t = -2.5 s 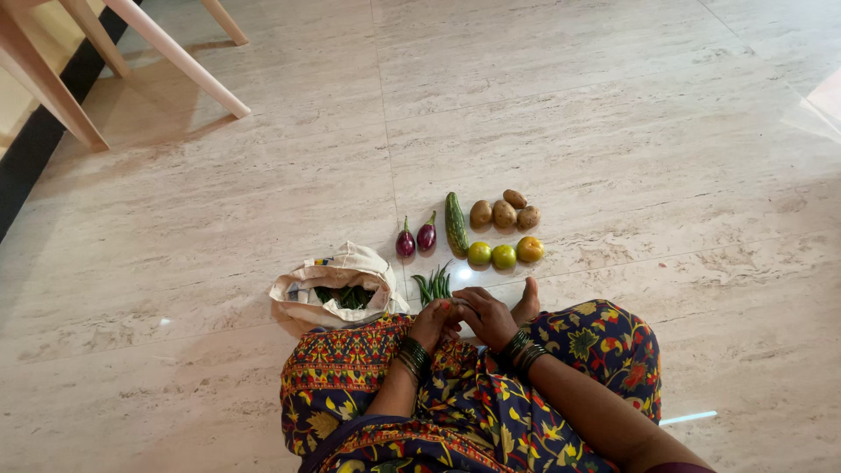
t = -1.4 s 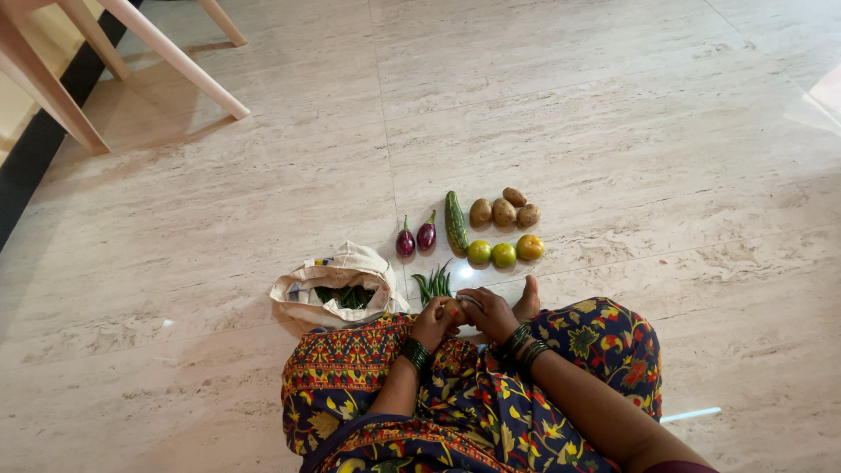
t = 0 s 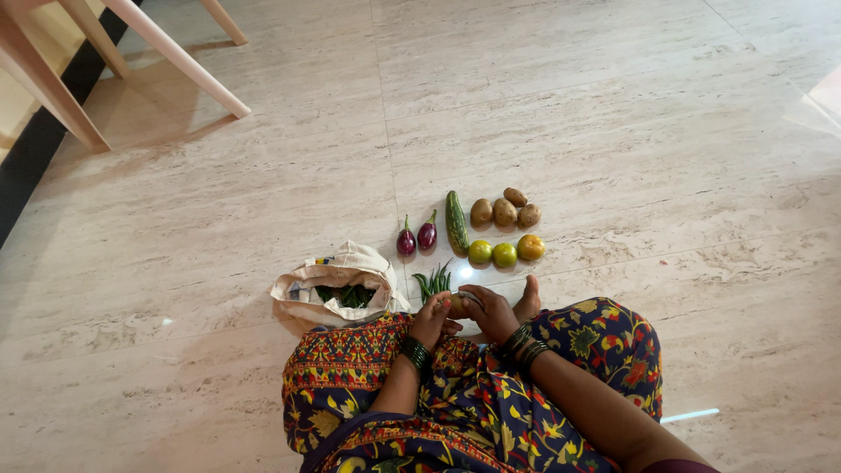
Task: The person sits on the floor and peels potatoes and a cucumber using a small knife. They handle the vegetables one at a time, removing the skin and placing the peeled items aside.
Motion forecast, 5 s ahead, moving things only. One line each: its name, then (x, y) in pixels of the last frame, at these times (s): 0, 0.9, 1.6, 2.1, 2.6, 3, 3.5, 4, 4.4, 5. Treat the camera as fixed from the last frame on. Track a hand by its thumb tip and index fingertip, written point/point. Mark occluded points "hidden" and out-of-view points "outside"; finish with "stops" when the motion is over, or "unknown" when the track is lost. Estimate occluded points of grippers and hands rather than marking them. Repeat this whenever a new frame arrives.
left hand: (446, 301)/(449, 295) (440, 296)/(450, 299) (461, 313)/(452, 299) (446, 299)/(454, 309) (456, 309)/(451, 295) (441, 297)/(454, 306) (459, 312)/(453, 299) (446, 300)/(453, 304) (456, 310)/(454, 299) (446, 300)/(453, 307)

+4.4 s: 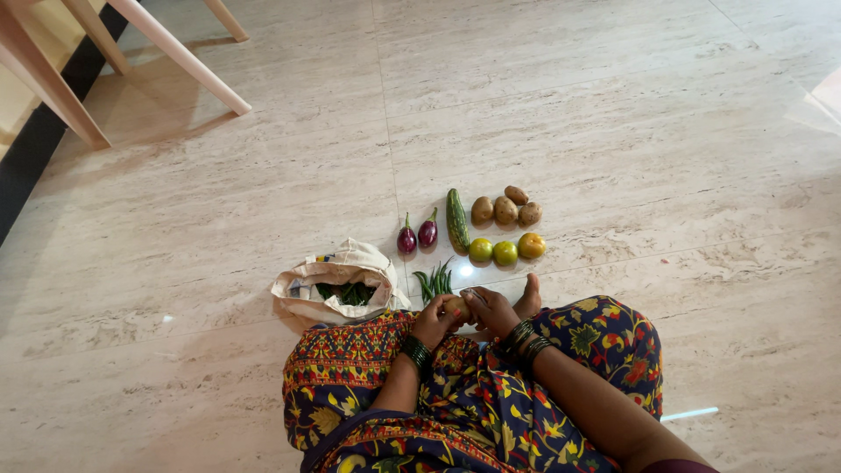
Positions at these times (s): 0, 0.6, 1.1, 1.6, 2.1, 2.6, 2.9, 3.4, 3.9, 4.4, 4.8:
left hand: (458, 309)/(456, 299) (448, 300)/(455, 307) (455, 306)/(451, 294) (448, 300)/(440, 287) (443, 300)/(443, 287) (428, 291)/(450, 297) (437, 295)/(454, 301) (463, 317)/(456, 300) (439, 296)/(455, 305) (463, 314)/(457, 298) (440, 297)/(458, 301)
right hand: (468, 296)/(462, 295) (465, 302)/(462, 292) (473, 290)/(464, 297) (475, 289)/(468, 292) (479, 289)/(475, 282) (461, 309)/(453, 293) (464, 306)/(456, 292) stops

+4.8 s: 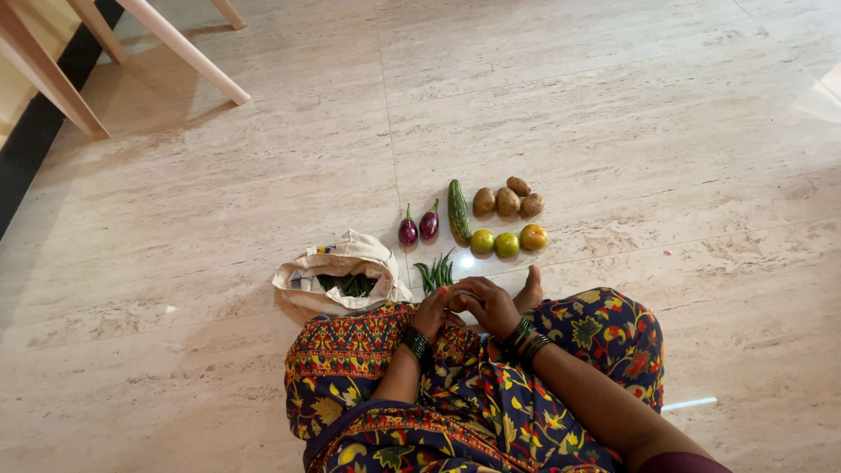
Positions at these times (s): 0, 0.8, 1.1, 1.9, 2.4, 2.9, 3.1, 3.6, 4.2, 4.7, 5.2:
brown potato: (453, 301) (457, 297) (452, 297) (455, 298) (458, 302) (459, 303) (461, 302) (461, 304) (459, 296) (459, 300) (465, 280)
small grey peeling tool: (461, 293) (477, 286) (468, 290) (474, 286) (467, 289) (477, 290) (477, 286) (478, 287) (474, 284) (480, 286) (485, 276)
left hand: (440, 287)/(459, 292) (465, 307)/(456, 285) (434, 285)/(459, 295) (462, 304)/(456, 288) (446, 290)/(461, 298) (468, 310)/(461, 290) (452, 294)/(459, 290) (459, 302)/(460, 295) (441, 286)/(463, 301) (459, 301)/(457, 289) (461, 293)/(454, 272)
right hand: (465, 299)/(460, 286) (471, 286)/(462, 281) (464, 295)/(459, 283) (469, 287)/(463, 285) (466, 293)/(465, 282) (469, 290)/(468, 290) (470, 287)/(470, 283) (470, 287)/(470, 285) (469, 287)/(469, 280) (471, 283)/(468, 289) (475, 281)/(473, 271)

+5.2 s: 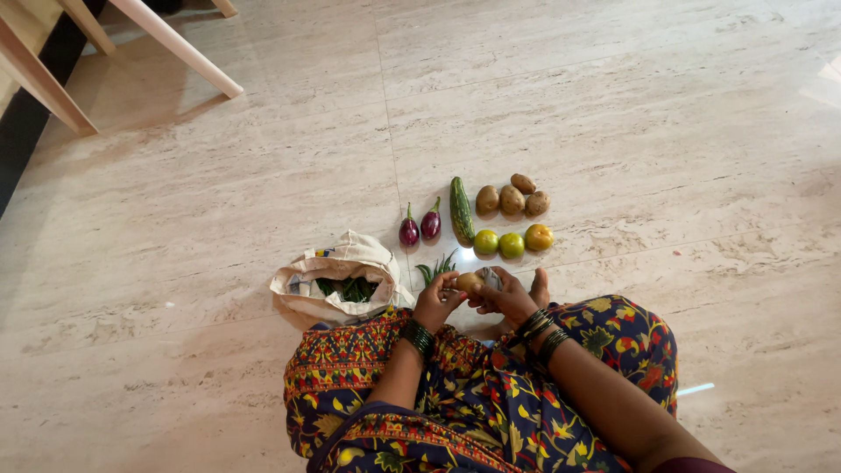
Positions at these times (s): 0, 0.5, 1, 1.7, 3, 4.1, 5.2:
brown potato: (469, 284) (492, 200) (489, 173) (499, 182) stops
small grey peeling tool: (490, 279) (507, 206) (515, 214) (527, 227) (494, 264) hidden hidden
left hand: (465, 296)/(458, 274) (467, 298)/(461, 287) (466, 295)/(461, 283) (405, 274)/(401, 287) (347, 283)/(348, 283) (456, 300)/(458, 286) (455, 301)/(459, 290)
right hand: (480, 284)/(478, 273) (492, 208)/(496, 196) (482, 194)/(480, 179) (516, 227)/(521, 225) (493, 260)/(486, 267) (468, 298)/(458, 284) (469, 298)/(459, 284)

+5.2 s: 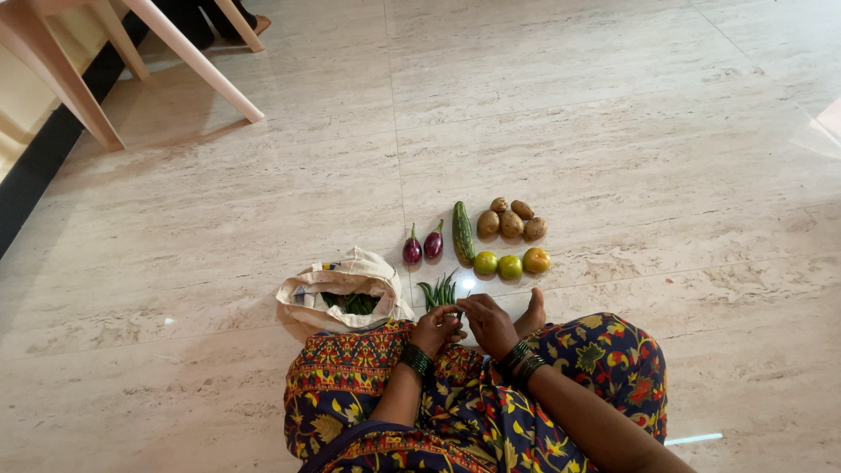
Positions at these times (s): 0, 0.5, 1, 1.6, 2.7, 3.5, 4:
right hand: (469, 314)/(459, 300) (466, 331)/(446, 329) (471, 320)/(458, 310) (468, 316)/(459, 303) (468, 327)/(454, 313) (468, 319)/(458, 306) (468, 326)/(453, 313)

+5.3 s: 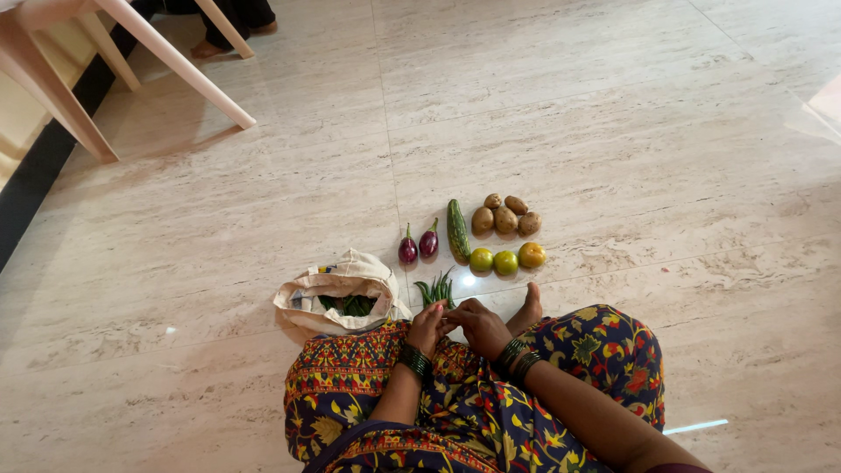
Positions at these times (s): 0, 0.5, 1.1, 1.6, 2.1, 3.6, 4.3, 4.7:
green chili: (444, 317) (445, 319) (454, 314) (449, 318) (443, 313) (422, 287) (427, 292) (427, 292)
left hand: (438, 304)/(447, 299) (445, 309)/(449, 301) (458, 319)/(459, 311) (446, 311)/(452, 303) (443, 308)/(443, 296) (436, 293)/(426, 289) (376, 300)/(374, 298) (384, 312)/(381, 307)
right hand: (467, 325)/(447, 313) (469, 330)/(451, 325) (468, 313)/(458, 299) (467, 322)/(450, 307) (464, 326)/(447, 314) (498, 298)/(491, 283) (488, 301)/(480, 288) (488, 302)/(479, 288)

